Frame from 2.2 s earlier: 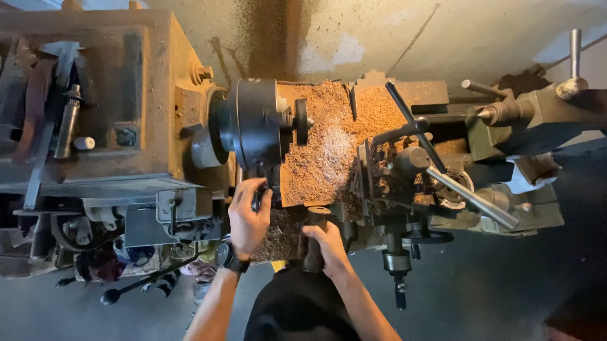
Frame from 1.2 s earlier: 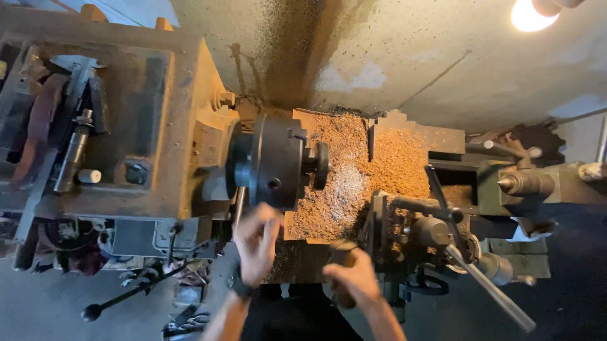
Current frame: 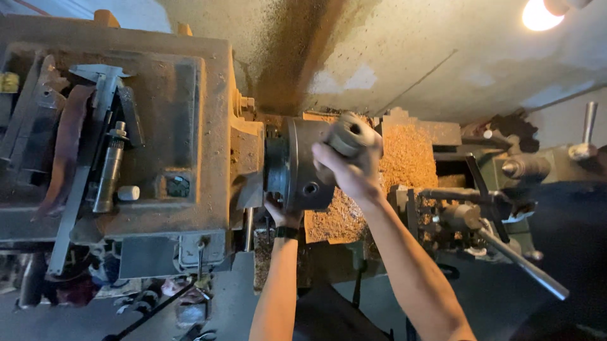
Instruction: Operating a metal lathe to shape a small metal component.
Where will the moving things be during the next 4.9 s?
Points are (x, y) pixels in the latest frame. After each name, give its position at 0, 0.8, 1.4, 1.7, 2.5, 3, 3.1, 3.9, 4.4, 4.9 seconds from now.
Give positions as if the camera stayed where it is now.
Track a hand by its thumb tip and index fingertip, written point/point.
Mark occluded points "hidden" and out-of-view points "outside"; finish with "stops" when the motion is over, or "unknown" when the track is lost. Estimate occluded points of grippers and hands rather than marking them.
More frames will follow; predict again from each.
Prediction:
brass-coloured metal cylinder with a bore: (341, 147) (354, 273) (355, 276) (353, 276) (359, 279) (358, 278) (358, 277) (358, 275) (369, 286) (368, 274)
dark round lathe chuck: (308, 166) (310, 172) (310, 172) (310, 172) (310, 172) (305, 167) (304, 166) (312, 171) (294, 163) (319, 173)
left hand: (264, 189)/(279, 178) (196, 255)/(187, 268) (207, 248)/(185, 255) (211, 253)/(189, 249) (242, 215)/(271, 195) (248, 210)/(272, 191) (248, 210)/(270, 193) (291, 222)/(296, 222) (274, 106)/(264, 114) (286, 175)/(276, 160)
right hand: (314, 147)/(323, 138) (340, 260)/(345, 258) (340, 264)/(345, 264) (338, 265)/(342, 265) (343, 266)/(351, 268) (343, 265)/(348, 265) (342, 264)/(347, 264) (343, 264)/(347, 263) (353, 274)/(356, 271) (356, 268)/(358, 262)

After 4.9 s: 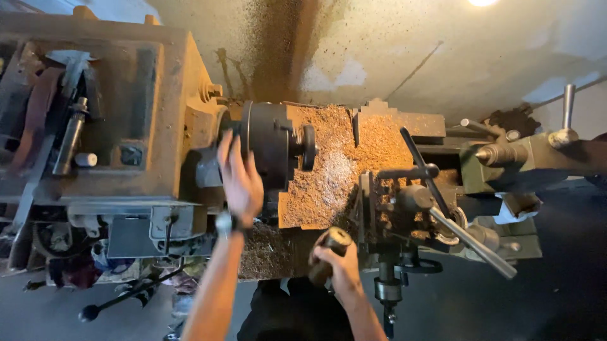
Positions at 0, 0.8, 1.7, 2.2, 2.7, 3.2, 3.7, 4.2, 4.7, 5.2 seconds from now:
brass-coloured metal cylinder with a bore: (329, 256) (264, 63) (305, 230) (308, 245) (310, 247) (312, 249) (311, 248) (316, 248) (326, 224) (261, 93)
dark round lathe chuck: (267, 146) (282, 151) (266, 148) (266, 148) (266, 148) (266, 148) (266, 148) (267, 145) (268, 151) (282, 155)
left hand: (249, 154)/(238, 138) (241, 174)/(260, 165) (207, 223)/(199, 221) (173, 228)/(174, 235) (175, 239)/(155, 231) (222, 233)/(214, 225) (241, 219)/(236, 211) (255, 127)/(245, 130) (252, 181)/(245, 170) (243, 177)/(259, 167)
right hand: (318, 249)/(321, 245) (243, 64)/(250, 51) (291, 221)/(296, 221) (294, 233)/(299, 231) (296, 235)/(302, 233) (297, 239)/(302, 238) (296, 237)/(302, 238) (301, 237)/(308, 237) (313, 216)/(319, 211) (241, 92)/(248, 90)

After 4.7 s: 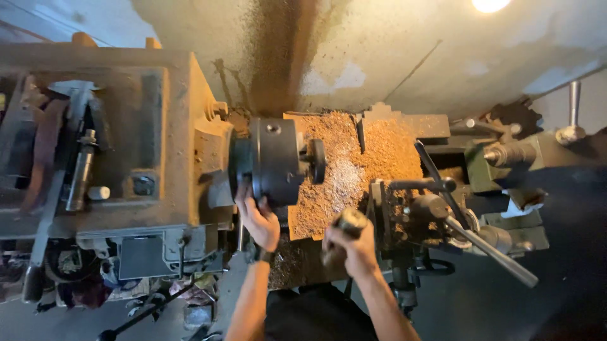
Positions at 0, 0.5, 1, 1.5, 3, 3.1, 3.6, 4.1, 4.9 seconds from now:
brass-coloured metal cylinder with a bore: (342, 237) (267, 105) (271, 110) (317, 237) (324, 265) (325, 264) (330, 260) (333, 259) (325, 255)
left hand: (262, 195)/(253, 184) (249, 185)/(265, 173) (242, 187)/(261, 169) (223, 240)/(215, 239) (196, 244)/(173, 246) (189, 252)/(172, 244) (256, 254)/(247, 240) (284, 256)/(278, 240) (297, 259)/(293, 243)
right hand: (329, 229)/(334, 223) (246, 106)/(253, 103) (252, 117)/(256, 103) (304, 226)/(309, 226) (308, 255)/(314, 255) (309, 255)/(315, 254) (314, 250)/(320, 247) (317, 247)/(323, 248) (311, 247)/(316, 247)

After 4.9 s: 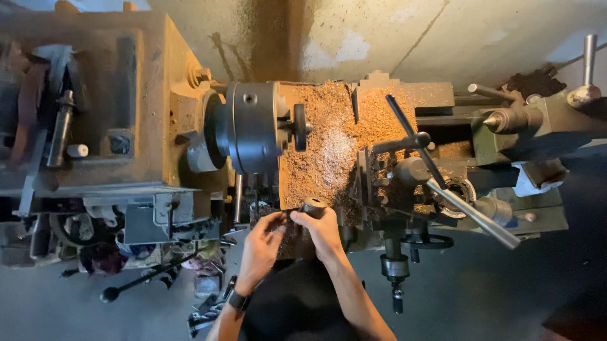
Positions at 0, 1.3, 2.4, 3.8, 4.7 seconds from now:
brass-coloured metal cylinder with a bore: (309, 223) (409, 301) hidden hidden hidden
left hand: (283, 228)/(281, 214) (352, 284)/(356, 273) (379, 239)/(378, 234) (263, 227)/(268, 220) outside
right hand: (295, 215)/(300, 216) (400, 298)/(399, 293) (436, 217)/(435, 205) (322, 150)/(346, 128) (346, 220)/(346, 217)

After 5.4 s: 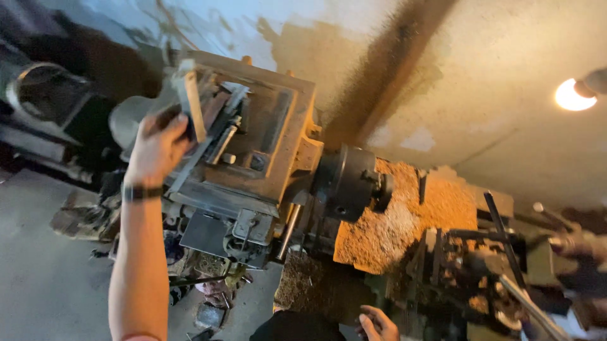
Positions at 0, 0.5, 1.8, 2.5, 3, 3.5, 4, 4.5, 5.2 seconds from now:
dark square-shank cutting tool: (194, 106) (364, 271) (371, 289) (328, 272) (378, 260) (424, 255) (425, 257) (430, 261) (434, 255)
T-handle socket wrench: (503, 239) (503, 239) (503, 239) (503, 239) (503, 239) (503, 239) (503, 239) (509, 235) (525, 244)
left hand: (183, 116)/(191, 111) (347, 263)/(361, 269) (364, 274)/(379, 284) (330, 277)/(335, 277) (379, 264)/(376, 263) (425, 240)/(425, 240) (419, 236)/(422, 244) (427, 242)/(435, 247) (428, 236)/(435, 244)
right hand: (363, 313)/(364, 306) (350, 285)/(394, 243) (409, 252)/(420, 245) (402, 240)/(439, 228) (395, 292)/(420, 281) (426, 323)/(430, 312) (510, 298)/(513, 286) (494, 247)/(505, 213) (554, 264)/(564, 242)

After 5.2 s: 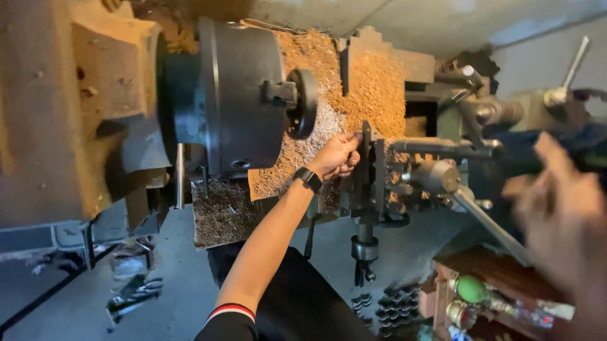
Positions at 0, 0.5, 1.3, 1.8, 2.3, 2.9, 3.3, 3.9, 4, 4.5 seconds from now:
dark square-shank cutting tool: (366, 159) (362, 156) (367, 161) (367, 161) (365, 163) (376, 187) stops
T-handle socket wrench: (477, 147) (478, 151) (469, 161) (455, 151) (455, 157) (446, 153) (444, 171) (441, 179) (445, 176) (411, 194)
left hand: (358, 133)/(366, 140) (356, 134)/(366, 138) (356, 139)/(363, 145) (354, 138)/(360, 145) (352, 138)/(357, 144) (334, 152)/(345, 149) (329, 208)/(339, 208) (328, 228)/(337, 229) (322, 228)/(332, 229) (323, 246)/(333, 247)
right hand: (519, 186)/(532, 150) (496, 195)/(523, 144) (489, 161)/(484, 121) (452, 127)/(447, 77) (485, 144)/(478, 119) (445, 171)/(468, 144) (468, 191)/(448, 174) (451, 195)/(444, 177) (452, 190)/(445, 176) (378, 205)/(394, 190)

